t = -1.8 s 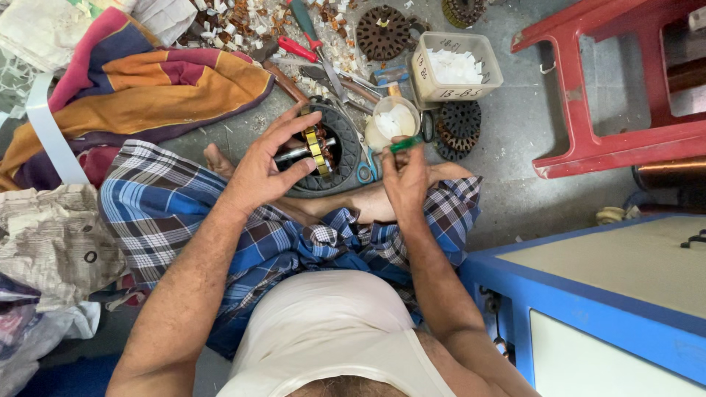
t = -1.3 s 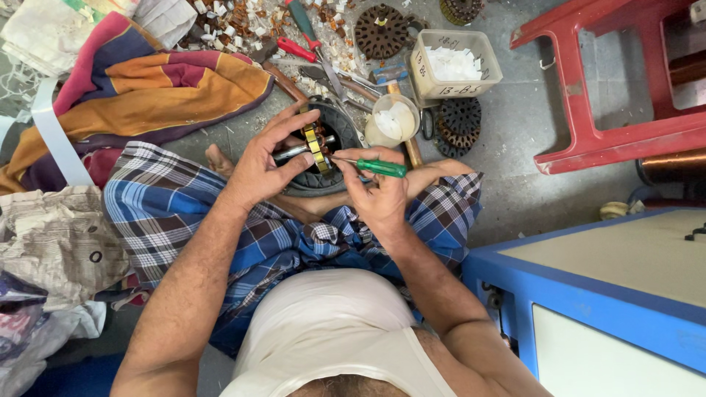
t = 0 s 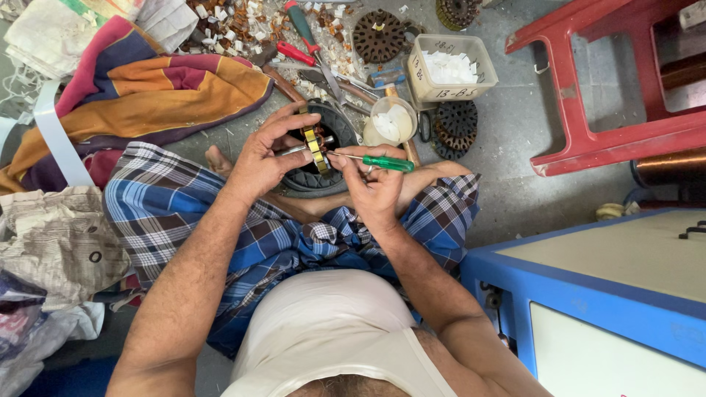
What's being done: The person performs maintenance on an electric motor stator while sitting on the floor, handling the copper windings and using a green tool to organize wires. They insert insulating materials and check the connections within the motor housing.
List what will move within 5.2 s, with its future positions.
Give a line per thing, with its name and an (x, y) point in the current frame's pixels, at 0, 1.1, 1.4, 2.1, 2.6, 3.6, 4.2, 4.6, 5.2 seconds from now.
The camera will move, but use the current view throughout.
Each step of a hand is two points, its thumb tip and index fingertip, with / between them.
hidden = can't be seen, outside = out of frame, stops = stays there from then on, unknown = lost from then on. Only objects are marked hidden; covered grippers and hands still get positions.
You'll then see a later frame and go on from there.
small green-handled screwdriver: (378, 161) (369, 160) (356, 152) (366, 126) (372, 126) hidden hidden hidden hidden
left hand: (311, 158)/(315, 119) (320, 175)/(306, 148) (322, 176)/(301, 155) (321, 177)/(294, 163) (321, 173)/(299, 158) (286, 139)/(278, 132) (286, 143)/(279, 134) (282, 142)/(276, 133) (336, 189)/(332, 167)
right hand: (344, 159)/(362, 150) (338, 153)/(358, 139) (332, 150)/(348, 134) (337, 140)/(355, 113) (340, 139)/(359, 117) (392, 124)/(397, 113) (389, 127)/(388, 124) (379, 127)/(393, 117) (367, 171)/(365, 152)

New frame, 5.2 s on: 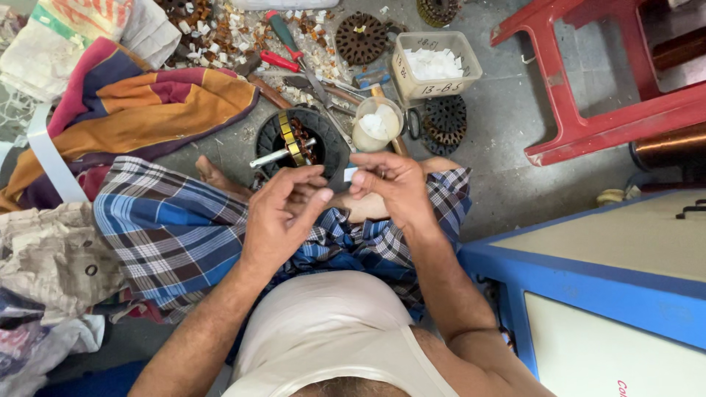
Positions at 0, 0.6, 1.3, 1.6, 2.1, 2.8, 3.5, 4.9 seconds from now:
small white insulating paper piece: (351, 174) (326, 219) (330, 216) (328, 218) (329, 219) (326, 219) (329, 200) (315, 156)
left hand: (325, 196)/(320, 174) (318, 224)/(320, 216) (321, 225)/(324, 213) (323, 224)/(324, 214) (323, 228)/(324, 220) (321, 225)/(320, 217) (320, 210)/(320, 197) (300, 168)/(291, 124)
right hand: (358, 177)/(355, 158) (334, 222)/(331, 213) (334, 222)/(333, 207) (333, 220)/(334, 210) (331, 221)/(335, 210) (332, 225)/(328, 210) (334, 207)/(329, 192) (321, 164)/(322, 152)

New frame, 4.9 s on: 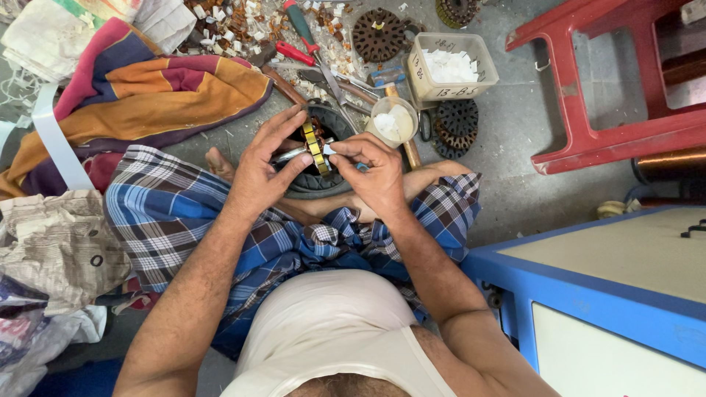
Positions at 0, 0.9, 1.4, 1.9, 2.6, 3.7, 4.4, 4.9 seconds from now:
left hand: (312, 161)/(304, 115) (308, 158)/(307, 118) (308, 156)/(306, 119) (308, 161)/(300, 135) (309, 163)/(303, 151) (304, 150)/(295, 132) (326, 191)/(301, 107) (307, 178)/(303, 116)
right hand: (333, 158)/(334, 146) (331, 159)/(330, 147) (333, 158)/(330, 145) (327, 154)/(322, 144) (331, 152)/(328, 148) (340, 137)/(340, 109) (350, 176)/(350, 167) (340, 174)/(350, 157)

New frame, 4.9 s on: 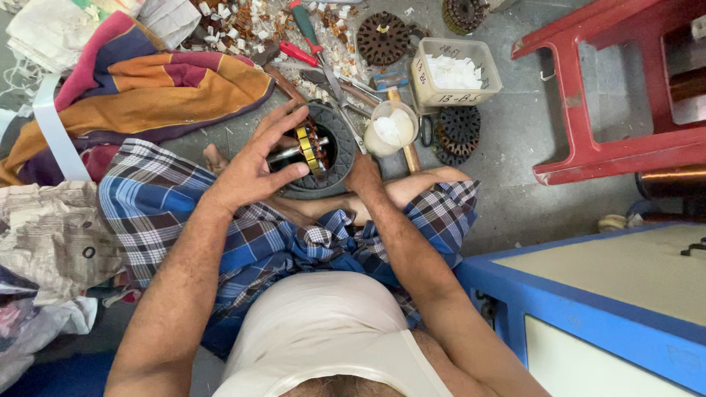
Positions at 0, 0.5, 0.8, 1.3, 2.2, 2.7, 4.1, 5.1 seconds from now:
small green-handled screwdriver: hidden hidden hidden (390, 188) (366, 150) (372, 169) (356, 161) (363, 142)
left hand: (307, 176)/(305, 113) (310, 166)/(309, 113) (311, 166)/(311, 113) (310, 164)/(312, 114) (307, 165)/(311, 117) (307, 163)/(308, 116) (320, 177)/(304, 151) (322, 179)/(307, 152)
right hand: (340, 174)/(351, 157) (337, 156)/(351, 151) (333, 163)/(345, 153) (355, 178)/(372, 174) (333, 155)/(350, 145) (338, 163)/(352, 157) (325, 155)/(333, 146) (332, 148)/(346, 132)

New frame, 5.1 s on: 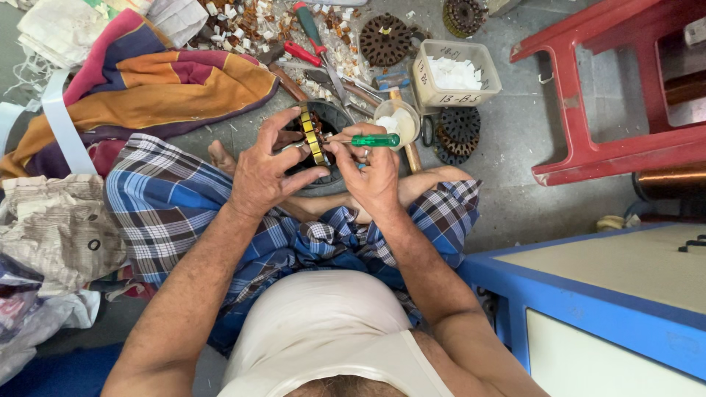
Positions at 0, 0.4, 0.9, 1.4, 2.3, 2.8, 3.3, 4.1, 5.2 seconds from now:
small green-handled screwdriver: (367, 140) (364, 141) (369, 138) (363, 141) (351, 147) hidden hidden hidden hidden
small white insulating paper piece: hidden hidden hidden hidden hidden hidden (399, 121) (340, 183) (337, 203)
left hand: (326, 176)/(313, 149) (327, 175)/(310, 151) (297, 148)/(285, 131) (263, 123)/(261, 119) (261, 121)/(260, 120) (259, 123)/(256, 120) (256, 132)/(252, 127) (337, 195)/(338, 183) (331, 211)/(333, 201)
right hand: (337, 145)/(352, 129) (334, 146)/(347, 135) (363, 166)/(371, 139) (395, 133)/(398, 128) (389, 135)/(391, 122) (394, 134)/(393, 120) (397, 127)/(401, 116) (346, 189)/(344, 176) (344, 208)/(344, 196)

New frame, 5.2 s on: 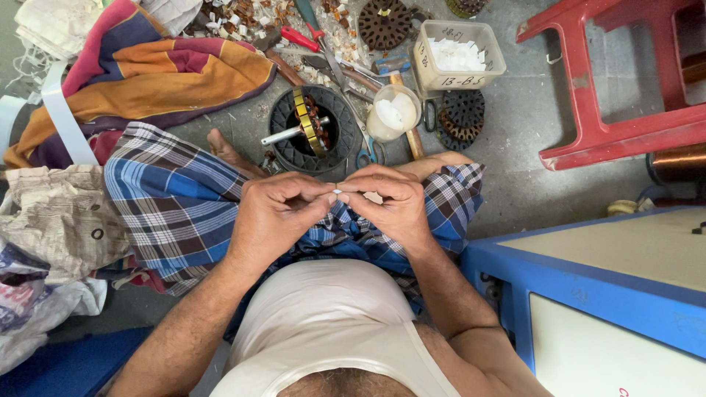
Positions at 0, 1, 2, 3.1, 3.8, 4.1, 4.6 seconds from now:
small white insulating paper piece: (336, 192) (334, 202) (341, 166) (328, 140) stops
left hand: (330, 199)/(332, 189) (327, 205)/(329, 199) (326, 181)/(327, 162) (311, 146)/(310, 104) stops
right hand: (343, 197)/(343, 184) (342, 202)/(342, 194) (347, 175)/(346, 160) (334, 151)/(336, 141) (336, 148)/(335, 136) (337, 149)/(336, 135) (336, 146)/(330, 135)

